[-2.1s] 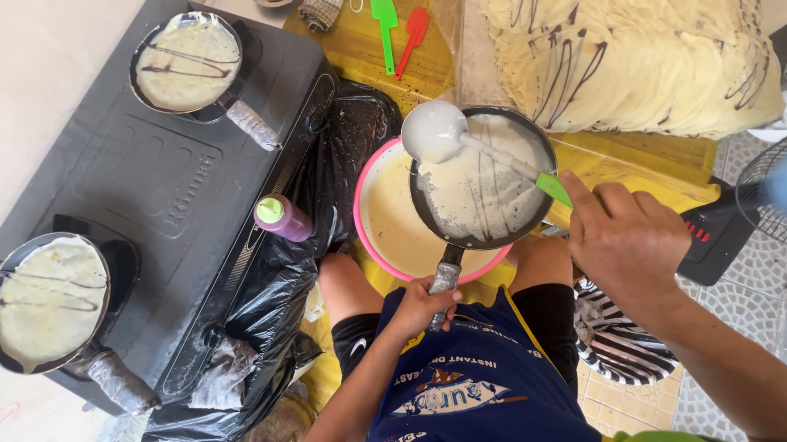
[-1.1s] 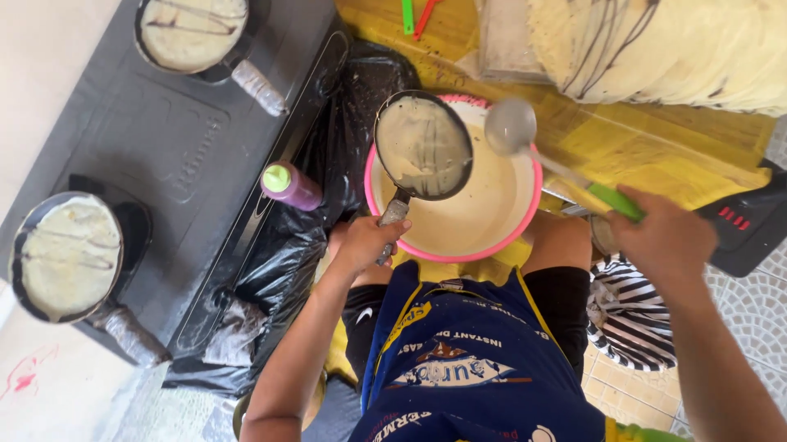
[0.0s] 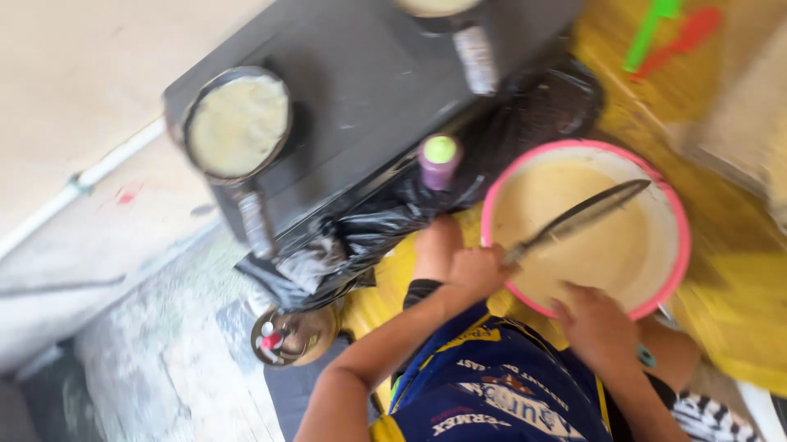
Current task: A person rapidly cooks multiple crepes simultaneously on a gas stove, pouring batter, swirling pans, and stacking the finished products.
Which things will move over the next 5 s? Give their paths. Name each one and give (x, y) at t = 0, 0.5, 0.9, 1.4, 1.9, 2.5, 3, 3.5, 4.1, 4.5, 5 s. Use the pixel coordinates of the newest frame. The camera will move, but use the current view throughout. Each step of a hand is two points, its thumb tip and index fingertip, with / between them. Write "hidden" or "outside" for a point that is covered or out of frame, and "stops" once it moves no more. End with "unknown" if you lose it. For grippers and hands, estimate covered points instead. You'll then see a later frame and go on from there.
black frying pan with wrapped handle: (588, 211) (530, 100) (251, 98) (238, 135) stops
black frying pan with wrapped handle: (237, 125) (222, 119) (266, 15) (647, 115) outside outside (543, 126) (456, 121) (466, 134) (469, 141) (477, 139)
metal ladle with green handle: (607, 320) (610, 337) stops
crepe with chocolate drizzle: (239, 124) (216, 118) (229, 18) (661, 110) outside outside outside outside outside outside outside
left hand: (509, 269)/(494, 266) (489, 224)/(486, 233) (284, 172)/(298, 187) (240, 203)/(266, 193) unknown
right hand: (551, 308)/(564, 286) (226, 193)/(240, 199) (363, 132)/(327, 127) (718, 260)/(663, 225) outside outside/(765, 199) (612, 250)/(600, 267) outside outside outside outside

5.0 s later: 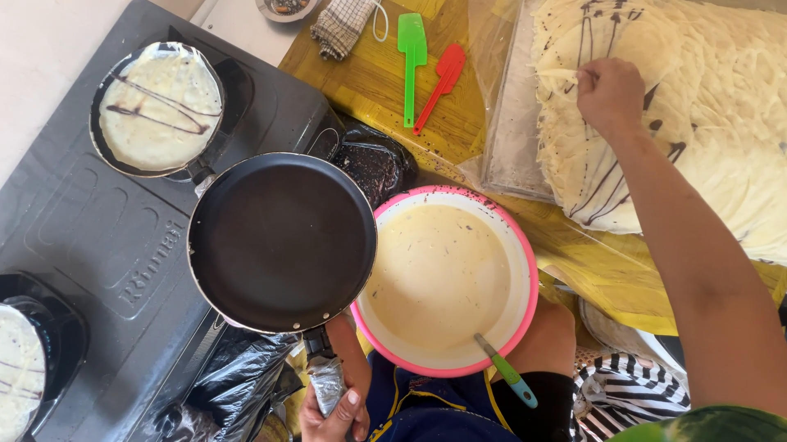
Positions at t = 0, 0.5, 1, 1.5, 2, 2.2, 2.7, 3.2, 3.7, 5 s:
black frying pan with wrapped handle: (283, 243) (285, 243) (18, 391) (351, 309) (392, 319) (341, 302) (0, 430) (351, 291) (390, 275) (392, 230)
metal ladle with green handle: (502, 365) (502, 365) (502, 365) (502, 365) (502, 365) (502, 365) (493, 347) (484, 330) (548, 316) (471, 347)
purple squeeze bottle with green cap: hidden hidden (248, 287) (391, 342) (491, 338) (465, 328) (256, 264) (266, 264) stops
crepe with chocolate drizzle: (600, 49) (596, 50) (536, 66) stops
left hand: (354, 394)/(347, 384) (348, 395)/(344, 382) outside (342, 415)/(346, 428) (370, 423)/(371, 434) (331, 427)/(337, 431) outside (339, 401)/(331, 417) (360, 352)/(332, 355) (395, 348)/(400, 358)
right hand: (587, 77)/(584, 75) (546, 125)/(552, 105) (239, 324)/(259, 264) (412, 377)/(401, 316) (479, 370)/(509, 321) (443, 360)/(457, 294) (241, 305)/(254, 248) (502, 333)/(510, 333) (593, 341)/(601, 322) (554, 400)/(547, 374)

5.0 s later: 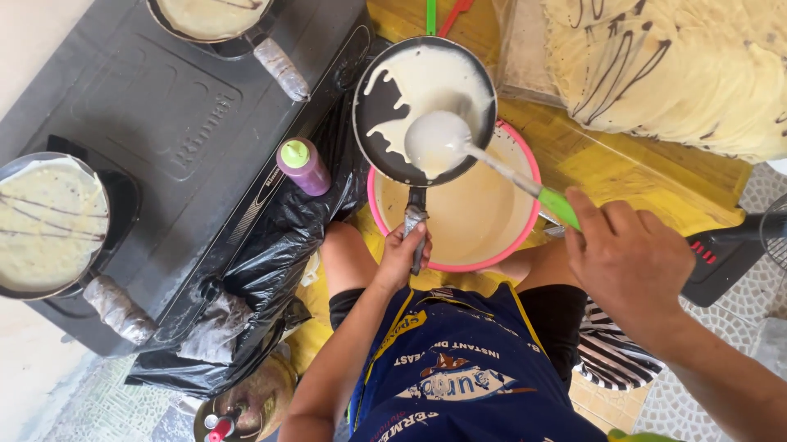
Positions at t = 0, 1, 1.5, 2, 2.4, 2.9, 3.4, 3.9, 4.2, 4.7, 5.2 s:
black frying pan with wrapped handle: (424, 112) (507, 155) (523, 109) (431, 153) (438, 163) (398, 155) (308, 75) outside outside stops
black frying pan with wrapped handle: (211, 15) (211, 15) (211, 15) (211, 15) (211, 15) (211, 15) outside outside (514, 75) outside outside
metal ladle with green handle: (507, 173) (557, 155) (542, 160) (531, 206) (496, 232) (491, 232) (513, 251) stops
crepe with chocolate drizzle: (211, 14) (211, 14) (211, 14) (211, 14) (211, 14) (211, 14) outside outside (509, 80) (577, 15) outside
left hand: (422, 226)/(425, 238) (471, 266)/(470, 273) (472, 243)/(470, 248) (394, 224)/(376, 230) (369, 219)/(369, 224) (393, 236)/(380, 248) (336, 185)/(338, 215) (209, 63)/(236, 84) (180, 79)/(243, 102) (401, 121)/(368, 142) (463, 221)/(448, 242)
right hand: (578, 215)/(574, 183) (632, 195)/(627, 158) (636, 210)/(635, 171) (567, 236)/(580, 226) (523, 244)/(529, 255) (474, 191)/(483, 199) outside/(219, 17) (517, 77)/(478, 79) (577, 176)/(547, 173) (657, 76)/(678, 29) (595, 76)/(618, 34)

